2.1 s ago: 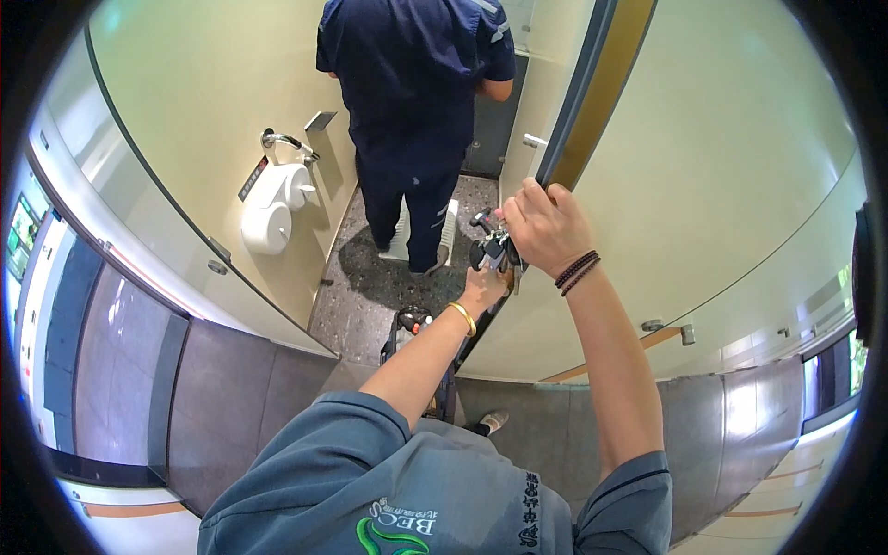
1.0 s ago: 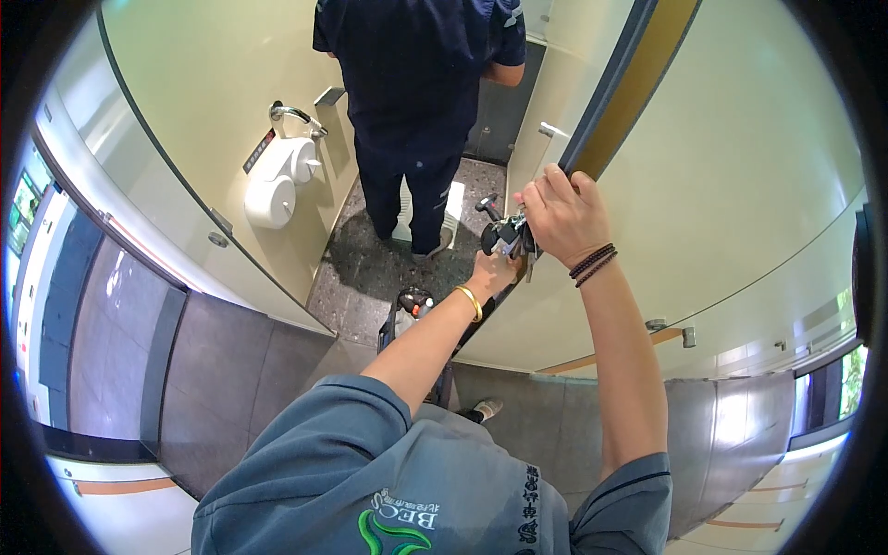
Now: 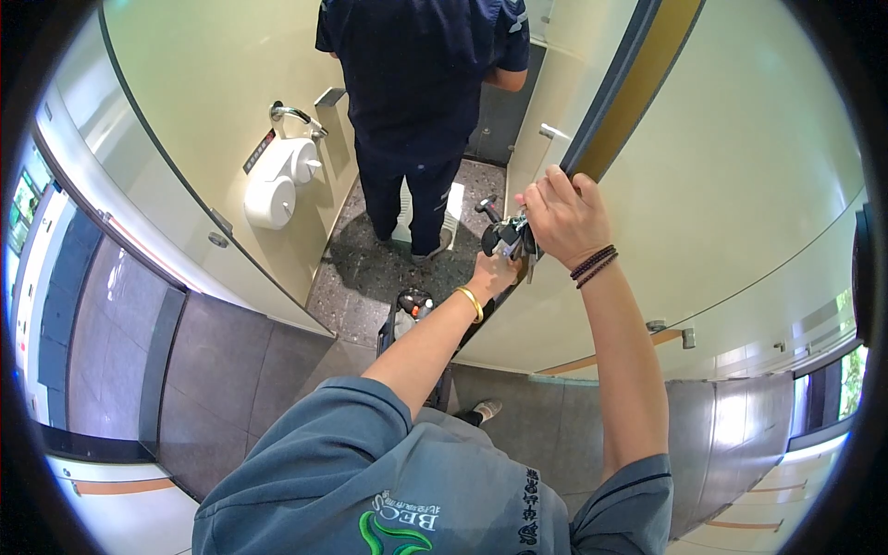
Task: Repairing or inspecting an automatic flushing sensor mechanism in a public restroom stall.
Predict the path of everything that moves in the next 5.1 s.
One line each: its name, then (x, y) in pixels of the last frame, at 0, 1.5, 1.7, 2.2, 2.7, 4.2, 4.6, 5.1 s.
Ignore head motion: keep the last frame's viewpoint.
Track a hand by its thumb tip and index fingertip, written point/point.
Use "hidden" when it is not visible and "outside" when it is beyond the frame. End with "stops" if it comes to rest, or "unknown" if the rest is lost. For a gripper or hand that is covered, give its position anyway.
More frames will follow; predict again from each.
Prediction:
bunch of keys: (509, 236) (508, 238) (511, 237) (508, 214) (521, 192) stops
left hand: (512, 263)/(512, 253) (518, 262)/(521, 244) (527, 262)/(531, 244) (531, 267)/(529, 235) (528, 273)/(533, 226) (158, 70)/(118, 69) (147, 76)/(121, 69) (145, 82)/(123, 70)
right hand: (522, 195)/(541, 201) (527, 197)/(544, 202) (531, 196)/(544, 198) (535, 185)/(543, 184) (548, 164)/(555, 160) (542, 153)/(564, 166) stops

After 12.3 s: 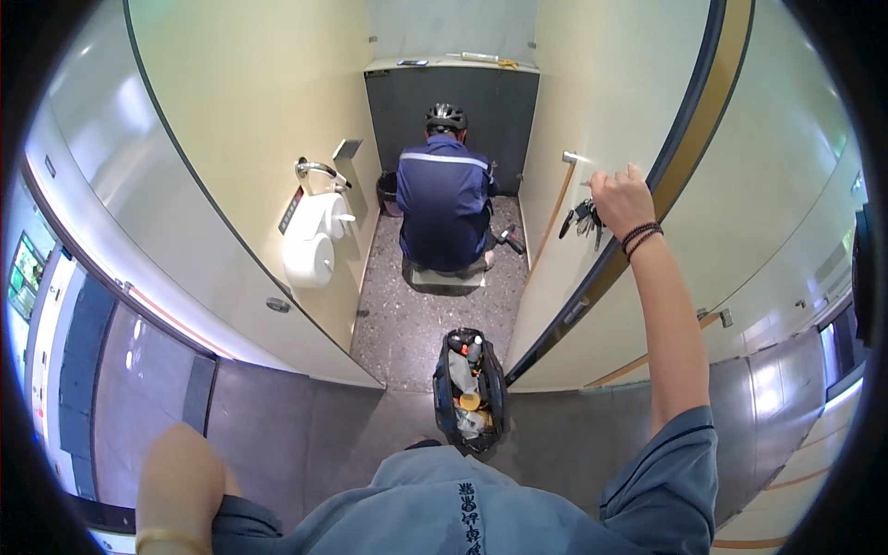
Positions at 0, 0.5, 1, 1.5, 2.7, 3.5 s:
right hand: (600, 183)/(605, 186) (594, 183)/(603, 188) (592, 183)/(607, 190) (594, 185)/(611, 191) (611, 179)/(620, 181) (625, 192)/(620, 187)

